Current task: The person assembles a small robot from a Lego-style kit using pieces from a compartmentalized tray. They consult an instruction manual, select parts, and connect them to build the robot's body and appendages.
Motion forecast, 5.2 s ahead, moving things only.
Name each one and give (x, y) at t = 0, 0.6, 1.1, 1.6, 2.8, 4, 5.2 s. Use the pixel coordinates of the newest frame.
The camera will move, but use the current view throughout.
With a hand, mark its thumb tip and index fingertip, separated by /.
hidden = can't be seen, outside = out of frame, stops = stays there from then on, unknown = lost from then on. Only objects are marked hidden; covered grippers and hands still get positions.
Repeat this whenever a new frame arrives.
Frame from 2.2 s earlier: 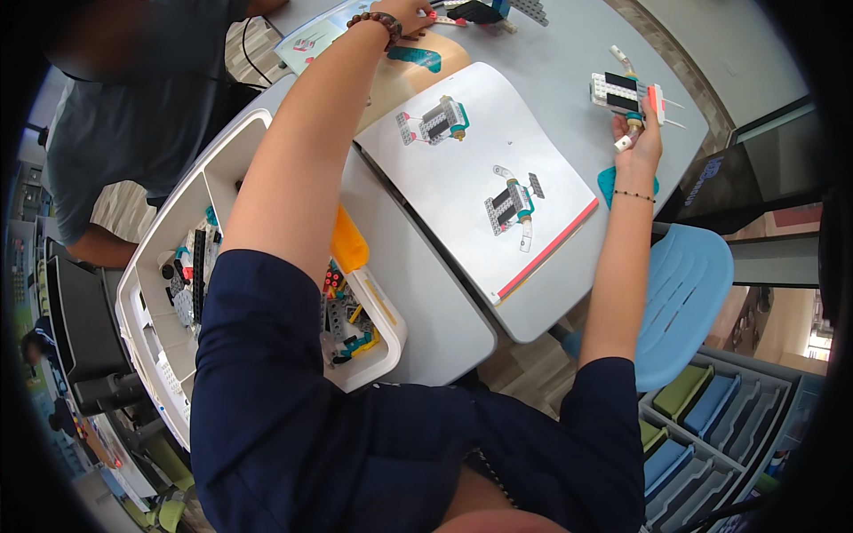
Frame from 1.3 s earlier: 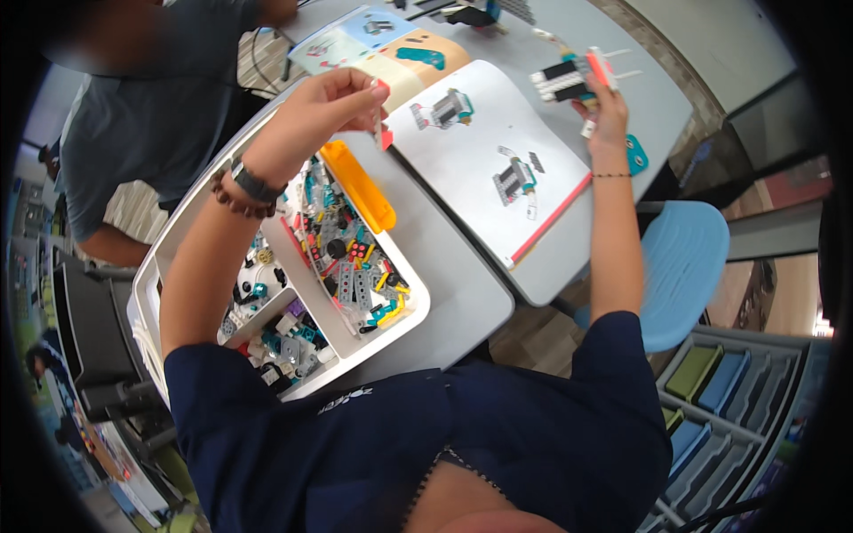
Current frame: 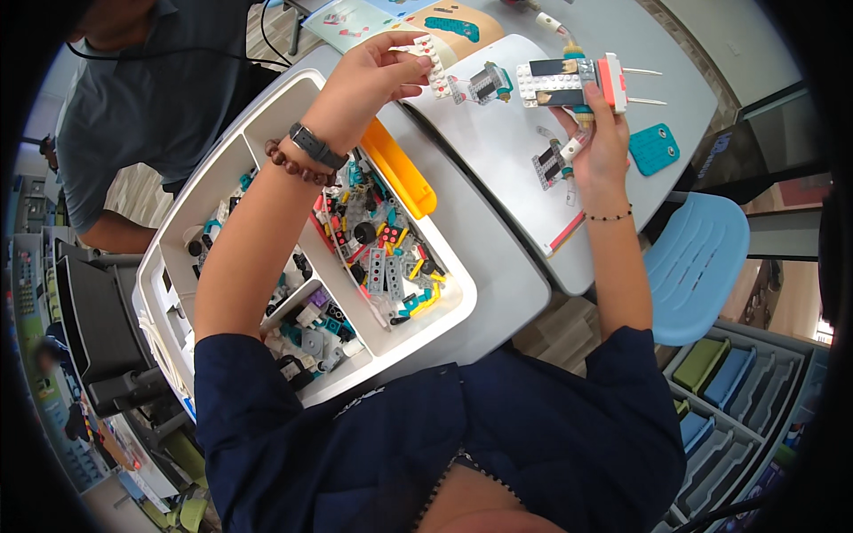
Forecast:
brick robot body with arms and antennae: (570, 83) (553, 90) (544, 95) (523, 103) (525, 106) (487, 16) (483, 51)
small white and red brick piece: (432, 67) (437, 105) (449, 107) (464, 106) (464, 101) (452, 60) (457, 98)
left hand: (425, 62)/(425, 45) (432, 99)/(428, 77) (442, 96)/(441, 74) (455, 101)/(459, 75) (465, 88)/(471, 75) (437, 50)/(454, 57) (447, 71)/(448, 93)
right hand: (591, 85)/(585, 79) (575, 88)/(568, 84) (562, 97)/(557, 85) (542, 108)/(530, 88) (540, 113)/(536, 85) (503, 104)/(479, 75) (480, 83)/(471, 96)

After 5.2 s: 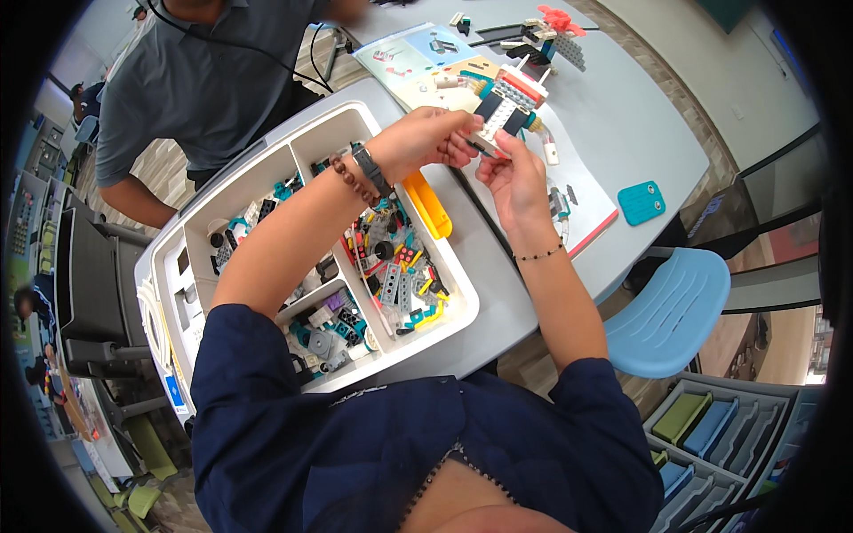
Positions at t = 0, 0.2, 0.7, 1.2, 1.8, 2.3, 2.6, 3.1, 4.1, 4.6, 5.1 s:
brick robot body with arms and antennae: (509, 107) (515, 99) (620, 109) (638, 127) (623, 126) (614, 129) (596, 144) (593, 145) (615, 108) stops
small white and red brick piece: (482, 143) (487, 138) (592, 125) (623, 143) (610, 146) (603, 148) hidden hidden (604, 125) stops
left hand: (478, 119)/(475, 137) (481, 116)/(479, 134) (469, 102)/(483, 123) (485, 167)/(487, 170) (487, 179)/(486, 181) (486, 177)/(483, 181) (487, 177)/(485, 174) (541, 108)/(554, 80) (448, 161)/(457, 142) (384, 223)/(406, 187) (328, 479)/(340, 452)
right hand: (503, 133)/(493, 143) (506, 132)/(498, 140) (591, 133)/(591, 134) (620, 145)/(627, 148) (608, 152)/(617, 152) (609, 159)/(616, 152) (607, 162)/(614, 159) (605, 162)/(598, 132) (626, 112)/(621, 108) (675, 143)/(677, 130) (616, 145)/(617, 124)

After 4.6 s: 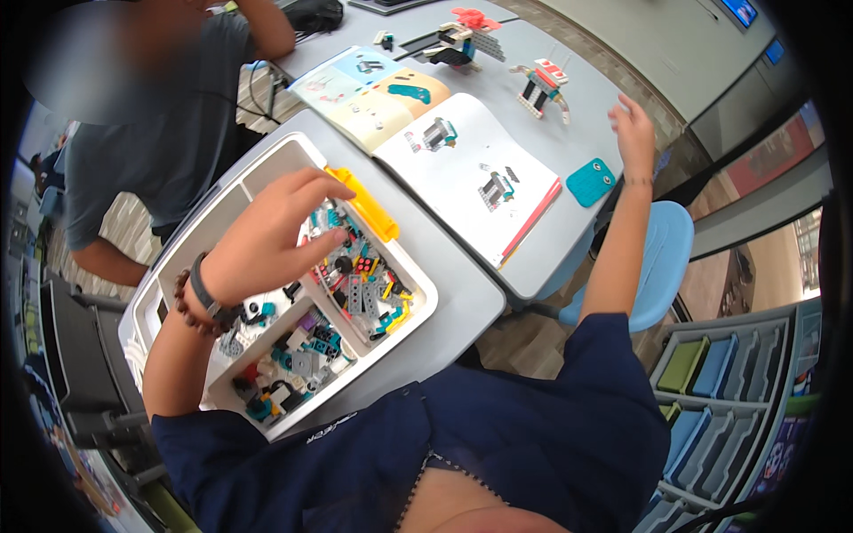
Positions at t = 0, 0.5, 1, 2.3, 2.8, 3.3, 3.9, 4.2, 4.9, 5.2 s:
left hand: (334, 236)/(348, 199) (332, 488)/(335, 456) (351, 454)/(358, 438) (338, 445)/(345, 435) (338, 445)/(344, 435) (340, 442)/(348, 431) (341, 440)/(349, 429) (343, 440)/(352, 428) (340, 448)/(360, 430) (322, 449)/(351, 424)
right hand: (606, 107)/(606, 95) (551, 124)/(549, 104) (544, 158)/(560, 143) (557, 165)/(562, 170) (557, 165)/(563, 171) (556, 138)/(532, 140) (412, 114)/(440, 86) (420, 112)/(458, 85) (385, 138)/(384, 124) (386, 140)/(384, 126)

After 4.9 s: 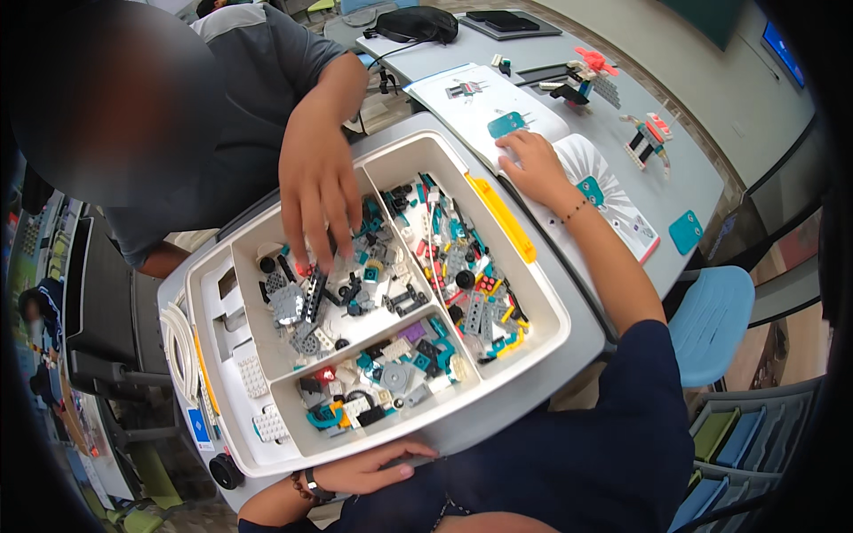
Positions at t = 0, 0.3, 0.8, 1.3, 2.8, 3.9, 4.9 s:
teal plate with eyes: (685, 232) (685, 232) (685, 232) (685, 232) (688, 229) (654, 149) (671, 168)
left hand: (412, 470)/(432, 454) (397, 470)/(428, 447) (390, 466)/(425, 452) (393, 457)/(426, 443) (403, 455)/(427, 436) (398, 458)/(420, 437) (407, 458)/(425, 438)
right hand: (505, 160)/(504, 146) (505, 162)/(504, 148) (518, 155)/(509, 145) (594, 143)/(580, 126) (690, 231)/(696, 231) (650, 159)/(652, 157) (668, 178)/(670, 176)

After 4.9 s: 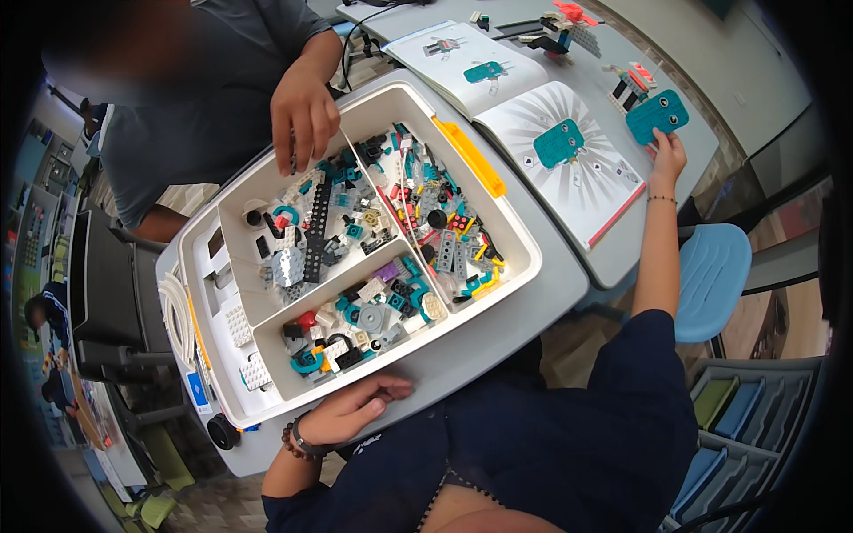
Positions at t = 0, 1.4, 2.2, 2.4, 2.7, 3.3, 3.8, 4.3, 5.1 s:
teal plate with eyes: (657, 117) (657, 118) (671, 126) (672, 127) (671, 127) stops
right hand: (655, 128)/(658, 127) (655, 129)/(657, 127) (669, 136)/(670, 136) stops

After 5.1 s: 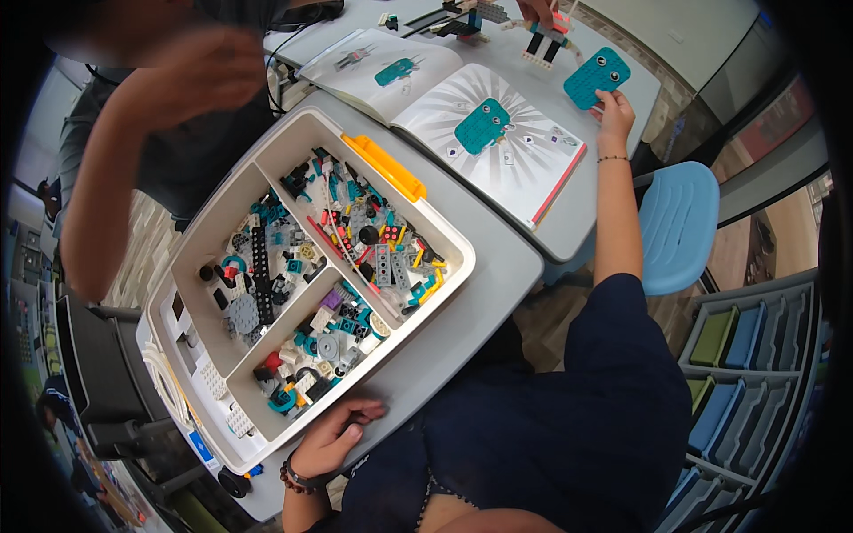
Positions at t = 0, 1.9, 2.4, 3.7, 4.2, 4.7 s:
teal plate with eyes: (596, 79) (510, 3) (462, 2) (458, 5) stops
left hand: (361, 429)/(374, 402) (364, 430)/(378, 405) (365, 426)/(377, 402) (331, 455)/(333, 409) (439, 51)/(437, 64) (420, 12)/(427, 24)
right hand: (599, 90)/(599, 89) (540, 13)/(536, 2) (484, 2)/outside (468, 14)/(469, 11) (456, 17)/(464, 23) (451, 18)/(468, 25)

